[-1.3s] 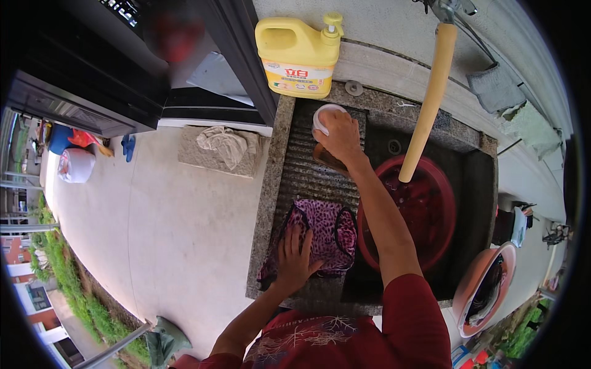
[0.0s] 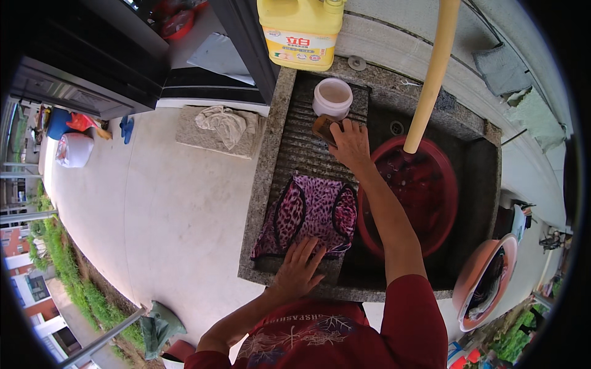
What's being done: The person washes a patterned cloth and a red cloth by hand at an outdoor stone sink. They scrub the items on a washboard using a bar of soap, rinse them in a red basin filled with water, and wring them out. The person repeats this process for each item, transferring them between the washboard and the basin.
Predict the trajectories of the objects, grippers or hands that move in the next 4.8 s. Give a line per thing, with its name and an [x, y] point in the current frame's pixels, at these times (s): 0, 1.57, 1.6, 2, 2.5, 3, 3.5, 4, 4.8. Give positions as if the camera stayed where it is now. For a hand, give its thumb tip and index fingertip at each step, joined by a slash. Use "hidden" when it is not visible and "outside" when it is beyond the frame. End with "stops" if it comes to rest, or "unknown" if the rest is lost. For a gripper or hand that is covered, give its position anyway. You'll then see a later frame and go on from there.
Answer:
wooden scrub brush: [328, 132] [300, 235] [303, 226] [303, 237] [309, 188] [312, 148] [339, 154] [349, 176] [314, 142]
left hand: [323, 277]/[325, 248] [321, 299]/[323, 259] [320, 300]/[324, 260] [322, 298]/[326, 258] [323, 299]/[328, 258] [325, 298]/[330, 259] [325, 298]/[331, 259] [325, 297]/[329, 256] [325, 298]/[330, 261]
right hand: [334, 146]/[334, 127] [297, 227]/[287, 214] [299, 229]/[288, 216] [304, 234]/[293, 222] [302, 201]/[295, 186] [300, 165]/[299, 147] [331, 160]/[334, 142] [340, 188]/[343, 169] [300, 156]/[300, 138]

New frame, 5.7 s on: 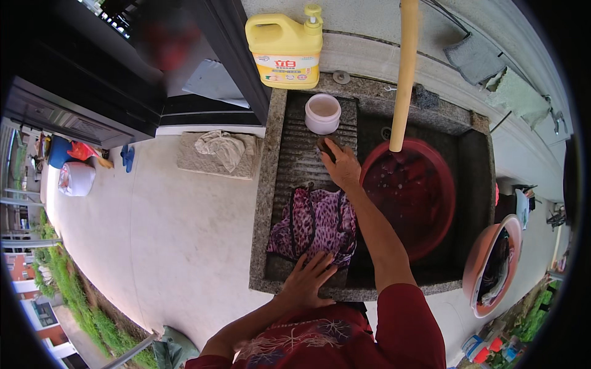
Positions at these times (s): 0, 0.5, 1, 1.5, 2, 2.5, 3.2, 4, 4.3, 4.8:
purple leopard-print underwear: [315, 226] [315, 238] [325, 166] [311, 215] [319, 213] [323, 210] [319, 203] [320, 200] [317, 202] [314, 205]
wooden scrub brush: [330, 149] [336, 200] [377, 202] [323, 207] [327, 171] [329, 156] [319, 171] [319, 171] [319, 171] [315, 166]
left hand: [333, 300]/[335, 266] [307, 206]/[300, 197] [297, 219]/[287, 211] [315, 275]/[317, 260] [327, 283]/[325, 260] [329, 287]/[326, 263] [315, 250]/[315, 239] [331, 242]/[317, 208] [326, 246]/[313, 209] [320, 244]/[319, 239]
right hand: [323, 158]/[330, 136] [330, 210]/[339, 190] [382, 208]/[379, 172] [317, 217]/[311, 198] [318, 180]/[317, 162] [318, 167]/[316, 150] [386, 200]/[378, 200] [384, 205]/[375, 203] [365, 207]/[352, 212] [317, 179]/[313, 152]

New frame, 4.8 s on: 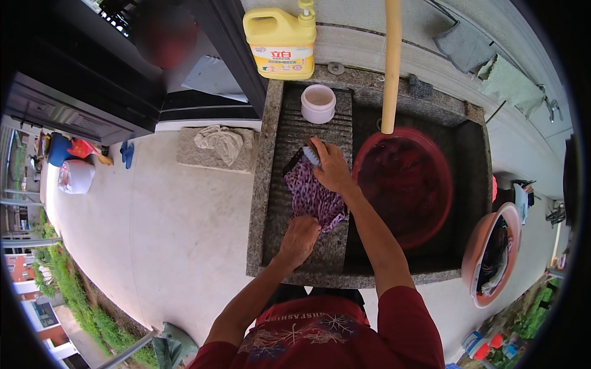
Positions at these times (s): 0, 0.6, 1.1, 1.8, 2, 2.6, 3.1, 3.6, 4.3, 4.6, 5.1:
purple leopard-print underwear: [313, 192] [312, 193] [312, 190] [310, 211] [303, 206] [307, 220] [312, 208] [318, 191] [319, 216] [315, 192] [316, 208]
wooden scrub brush: [315, 154] [303, 201] [294, 218] [335, 148] [299, 218] [334, 160] [367, 197] [343, 173] [310, 178] [308, 216] [359, 173]
left hand: [319, 232]/[318, 226] [316, 258]/[314, 254] [313, 258]/[316, 252] [311, 261]/[305, 253] [307, 260]/[301, 255] [312, 266]/[301, 263] [301, 216]/[291, 216] [324, 241]/[330, 235] [321, 265]/[326, 250] [311, 259]/[314, 246] [296, 191]/[292, 173]
right hand: [316, 167]/[313, 140] [301, 216]/[289, 199] [295, 219]/[279, 203] [328, 158]/[330, 138] [301, 216]/[291, 198] [323, 168]/[330, 147] [376, 184]/[365, 184] [341, 172]/[334, 154] [309, 192]/[300, 174] [308, 212]/[297, 193] [358, 166]/[365, 151]

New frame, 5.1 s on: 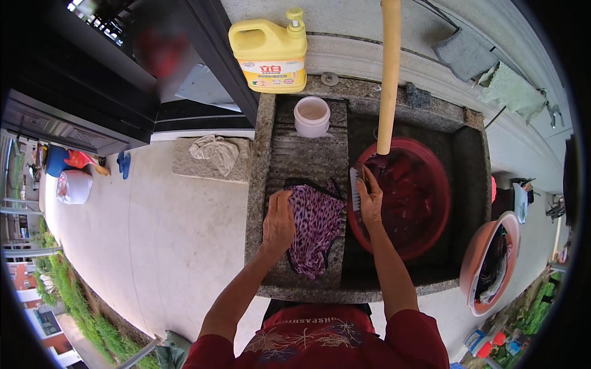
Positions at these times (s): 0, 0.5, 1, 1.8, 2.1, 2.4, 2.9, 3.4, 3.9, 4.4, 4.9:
purple leopard-print underwear: [314, 226] [318, 214] [310, 187] [312, 203] [313, 197] [308, 214] [311, 220] [309, 223] [314, 213] [311, 214] [304, 215]
wooden scrub brush: [357, 188] [368, 212] [310, 226] [338, 169] [376, 219] [355, 210] [306, 175] [302, 189] [347, 181] [358, 220] [323, 212]
left hand: [293, 208]/[289, 191] [296, 173]/[302, 163] [314, 262]/[319, 255] [319, 267]/[314, 258] [326, 232]/[320, 226] [330, 249]/[330, 243] [338, 274]/[331, 259] [339, 287]/[330, 265] [330, 278]/[320, 258] [324, 260]/[327, 251] [323, 259]/[325, 254]
right hand: [356, 180]/[363, 164] [362, 204]/[364, 191] [304, 238]/[297, 216] [332, 164]/[342, 144] [373, 223]/[378, 203] [349, 212]/[349, 189] [301, 186]/[298, 165] [300, 202]/[293, 180] [342, 177]/[352, 157] [355, 219]/[359, 200] [322, 223]/[312, 207]

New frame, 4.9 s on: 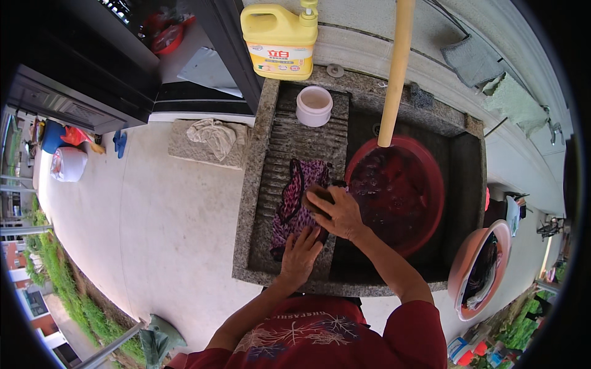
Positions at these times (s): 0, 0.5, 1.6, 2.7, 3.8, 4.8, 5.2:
purple leopard-print underwear: [300, 203] [308, 207] [309, 201] [312, 211] [302, 220] [306, 218] [305, 203]
wooden scrub brush: [320, 200] [366, 192] [282, 218] [342, 151] [305, 131] stops
left hand: [315, 249]/[318, 244] [313, 254]/[315, 246] [319, 278]/[318, 251] [307, 276]/[310, 250] [288, 240]/[281, 227] [300, 214]/[297, 203] [300, 202]/[292, 190]
right hand: [317, 213]/[309, 195] [361, 198]/[371, 180] [281, 214]/[274, 197] [326, 159]/[331, 143] [319, 187]/[319, 183] [304, 202]/[307, 210] [309, 182]/[313, 191]

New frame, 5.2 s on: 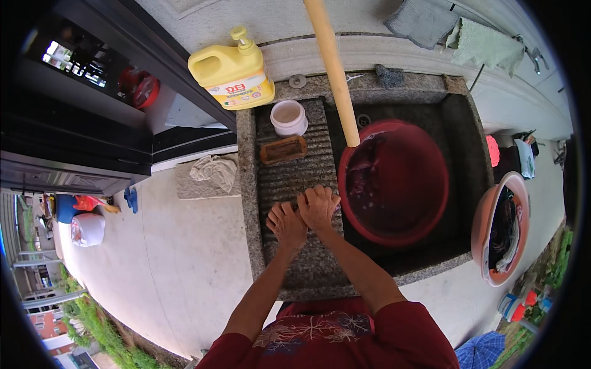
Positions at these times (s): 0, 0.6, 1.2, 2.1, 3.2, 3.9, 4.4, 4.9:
purple leopard-print underwear: [305, 216] [307, 237] [305, 205] [306, 223] [305, 201] [274, 215] [288, 208] hidden
left hand: [301, 216]/[289, 207] [307, 229]/[302, 224] [301, 200]/[295, 198] [301, 208]/[295, 204] [296, 188]/[288, 177] [262, 210]/[282, 210] [274, 197]/[290, 199] [238, 209]/[256, 205]
right hand: [302, 195]/[308, 203] [305, 219]/[310, 220] [304, 185]/[307, 184] [300, 196]/[303, 195] [299, 174]/[305, 170] [258, 254]/[262, 248] [280, 184]/[282, 187] [237, 226]/[248, 227]

